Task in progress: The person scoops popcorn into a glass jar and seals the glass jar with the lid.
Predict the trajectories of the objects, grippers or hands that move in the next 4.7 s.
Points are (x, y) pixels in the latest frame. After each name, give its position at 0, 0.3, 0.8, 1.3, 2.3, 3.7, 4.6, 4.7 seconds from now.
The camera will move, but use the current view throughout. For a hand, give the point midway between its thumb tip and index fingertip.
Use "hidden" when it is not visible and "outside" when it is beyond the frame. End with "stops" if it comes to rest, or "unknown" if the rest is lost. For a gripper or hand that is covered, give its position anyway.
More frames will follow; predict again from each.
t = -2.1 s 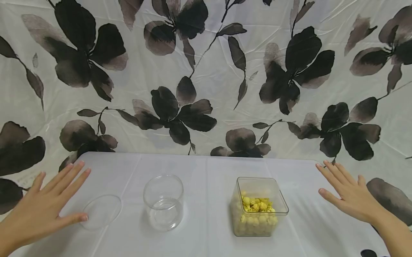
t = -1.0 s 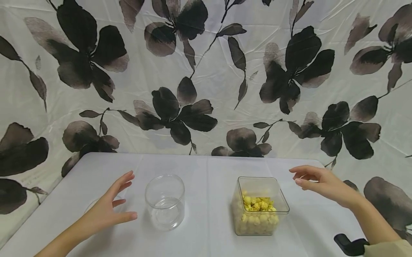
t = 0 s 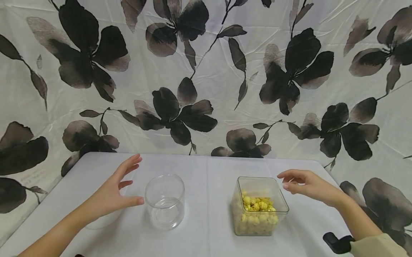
translucent plastic scoop: (266, 193) (266, 193) (266, 193) (266, 193) (266, 185) (264, 195) stops
left hand: (139, 175) (149, 165) (188, 167) (225, 187) (241, 192) stops
right hand: (274, 180) (273, 181) (271, 182) (271, 184) (270, 175) (262, 190) (264, 185) (265, 185)

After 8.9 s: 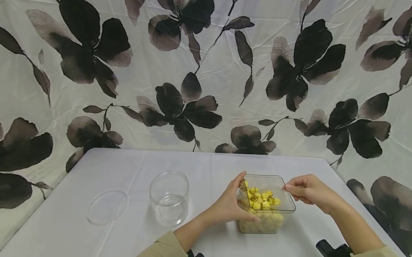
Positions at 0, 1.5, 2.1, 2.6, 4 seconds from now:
scoopful of yellow popcorn: hidden (265, 202) (265, 201) (265, 201) (265, 192)

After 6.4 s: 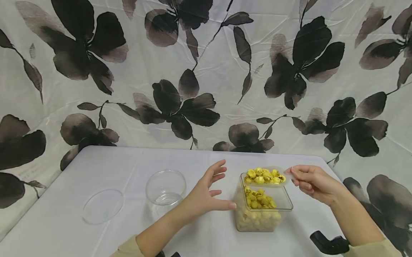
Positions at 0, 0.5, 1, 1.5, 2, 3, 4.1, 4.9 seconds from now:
translucent plastic scoop: (267, 178) (257, 172) (243, 169) (226, 166) (200, 171) (176, 179) (185, 169) (205, 160)
scoopful of yellow popcorn: (265, 176) (255, 170) (241, 166) (222, 166) (198, 170) (177, 178) (171, 204) (171, 204)
left hand: (224, 179) (209, 172) (174, 171) (146, 176) (153, 186) (158, 190) (158, 189) (155, 188)
right hand: (280, 172) (272, 166) (258, 161) (241, 158) (217, 161) (188, 163) (200, 157) (222, 153)

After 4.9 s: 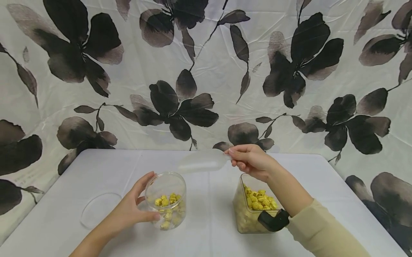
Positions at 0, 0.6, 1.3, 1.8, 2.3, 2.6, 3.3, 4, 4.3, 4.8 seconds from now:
translucent plastic scoop: (203, 161) (221, 159) (239, 158) (259, 163) (275, 167) (276, 175) (268, 192) (263, 194) (265, 193) (266, 194)
left hand: (153, 191) (149, 174) (172, 166) (195, 171) (219, 182) (227, 187) (241, 191) stops
right hand: (221, 154) (237, 154) (255, 155) (274, 158) (289, 159) (285, 164) (264, 184) (259, 186) stops

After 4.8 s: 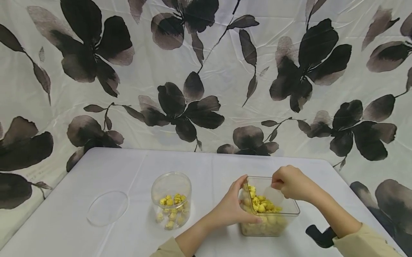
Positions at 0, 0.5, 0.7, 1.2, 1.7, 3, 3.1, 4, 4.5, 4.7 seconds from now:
right hand: (265, 187) (266, 186) (265, 188) (270, 185) (271, 186) (277, 184) (277, 184) (278, 190) (278, 188) (279, 186)

